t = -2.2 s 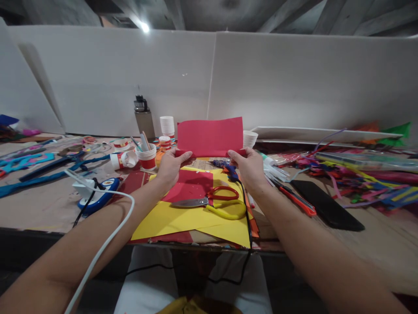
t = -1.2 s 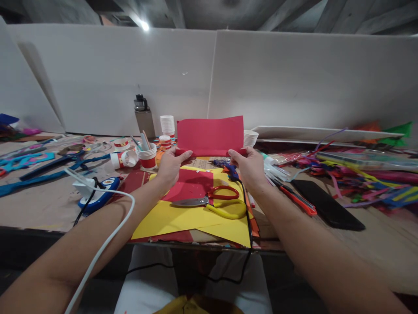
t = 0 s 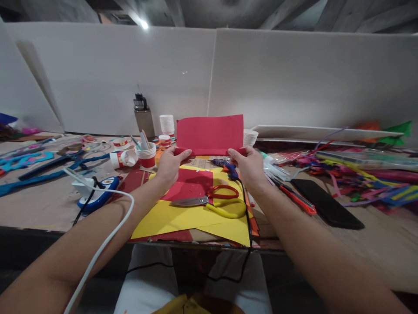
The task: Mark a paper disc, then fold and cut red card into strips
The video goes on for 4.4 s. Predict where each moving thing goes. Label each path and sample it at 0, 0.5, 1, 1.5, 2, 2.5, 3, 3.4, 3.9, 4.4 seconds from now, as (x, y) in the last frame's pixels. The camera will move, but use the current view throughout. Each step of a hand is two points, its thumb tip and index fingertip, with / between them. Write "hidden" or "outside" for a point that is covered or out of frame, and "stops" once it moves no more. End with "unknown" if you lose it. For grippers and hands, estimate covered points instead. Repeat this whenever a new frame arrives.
rectangular red card with a crease: (210, 136) (210, 136) (209, 137) (209, 137) (209, 136) (211, 135) (211, 138) (216, 142) stops
left hand: (192, 150)/(188, 150) (192, 150)/(187, 151) (192, 150)/(183, 151) (190, 150)/(179, 143) (191, 151)/(186, 148) (190, 150)/(185, 149) (187, 152)/(185, 151) (195, 156)/(194, 155) (190, 146)/(197, 153) (200, 155)/(199, 155)
right hand: (229, 149)/(233, 153) (229, 149)/(234, 154) (229, 149)/(233, 155) (228, 150)/(238, 152) (228, 149)/(234, 146) (232, 147)/(234, 149) (235, 144)/(236, 145) (218, 155)/(220, 155) (222, 154)/(224, 154) (219, 155)/(221, 154)

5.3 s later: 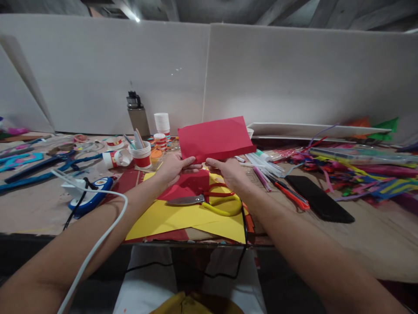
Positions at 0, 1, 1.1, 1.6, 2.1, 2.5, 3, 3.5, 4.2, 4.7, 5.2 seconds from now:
rectangular red card with a crease: (216, 140) (206, 137) (206, 137) (202, 138) (208, 134) (209, 133) (198, 128) (215, 132) (219, 131) (204, 138) (188, 133)
left hand: (197, 158)/(198, 157) (191, 155)/(188, 157) (191, 156)/(189, 157) (187, 155)/(185, 156) (191, 153)/(190, 153) (193, 154)/(190, 154) (185, 149)/(183, 149) (199, 153)/(199, 154) (178, 144)/(177, 144) (202, 156)/(201, 162) (183, 148)/(180, 150)
right hand: (206, 160)/(208, 164) (220, 148)/(222, 154) (220, 148)/(223, 153) (235, 142)/(234, 149) (212, 154)/(212, 157) (220, 148)/(220, 153) (243, 134)/(239, 141) (218, 146)/(219, 155) (222, 144)/(223, 150) (206, 154)/(207, 163) (222, 148)/(221, 155)

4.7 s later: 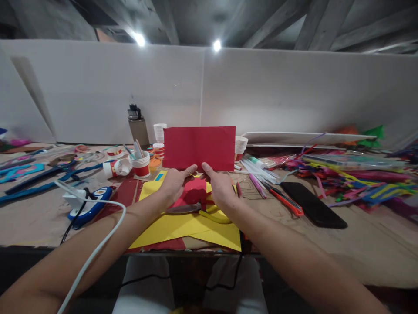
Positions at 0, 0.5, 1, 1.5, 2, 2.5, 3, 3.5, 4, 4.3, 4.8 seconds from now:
rectangular red card with a crease: (199, 148) (185, 143) (195, 147) (205, 143) (204, 142) (197, 146) (194, 146) (192, 143) (191, 148) (186, 142) (177, 141)
left hand: (198, 165)/(197, 170) (180, 158)/(178, 160) (192, 163)/(189, 166) (174, 151)/(171, 153) (205, 170)/(212, 175) (190, 156)/(187, 166) (149, 137)/(156, 141) (192, 160)/(189, 165) (180, 151)/(178, 157) (190, 161)/(185, 165) (181, 157)/(175, 161)
right hand: (202, 163)/(203, 171) (216, 158)/(216, 164) (206, 161)/(208, 160) (213, 160)/(216, 162) (211, 159)/(213, 159) (196, 171)/(197, 175) (197, 172)/(198, 176) (196, 172)/(197, 179) (194, 174)/(195, 183) (195, 174)/(196, 183) (215, 211)/(204, 202)

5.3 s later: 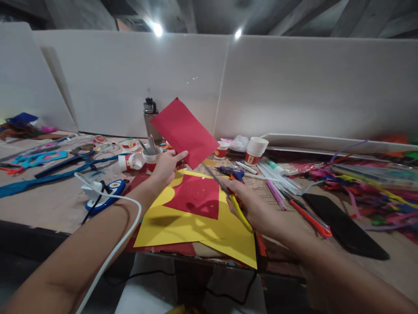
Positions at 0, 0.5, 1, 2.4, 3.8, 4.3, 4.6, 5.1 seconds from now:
rectangular red card with a crease: (184, 133) (189, 145) (153, 110) (199, 147) stops
scissors with red and yellow handles: (228, 192) (233, 182) (234, 185) (234, 189) stops
left hand: (189, 152)/(184, 154) (192, 156)/(187, 158) (176, 139)/(167, 144) (205, 162)/(201, 157) (207, 164)/(203, 160) stops
right hand: (228, 203)/(215, 179) (226, 187)/(224, 193) (227, 194)/(227, 193) (226, 195)/(236, 203) stops

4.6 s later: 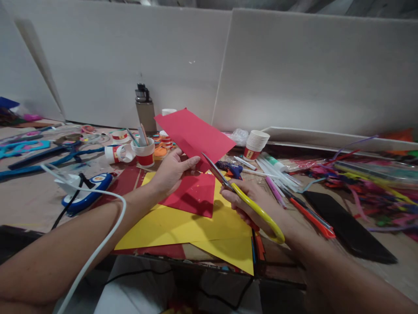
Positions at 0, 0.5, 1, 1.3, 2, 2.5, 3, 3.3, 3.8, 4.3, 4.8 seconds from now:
rectangular red card with a crease: (194, 138) (195, 138) (194, 137) (194, 136) (196, 138) (196, 133) (197, 134) (200, 138) (200, 136) (201, 134) (201, 130)

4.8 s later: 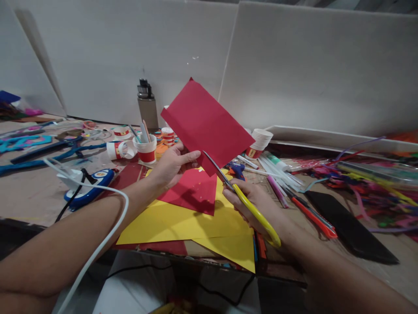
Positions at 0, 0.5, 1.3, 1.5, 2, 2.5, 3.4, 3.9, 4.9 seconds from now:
rectangular red card with a crease: (205, 126) (209, 134) (210, 136) (208, 144) (205, 137) (206, 139) stops

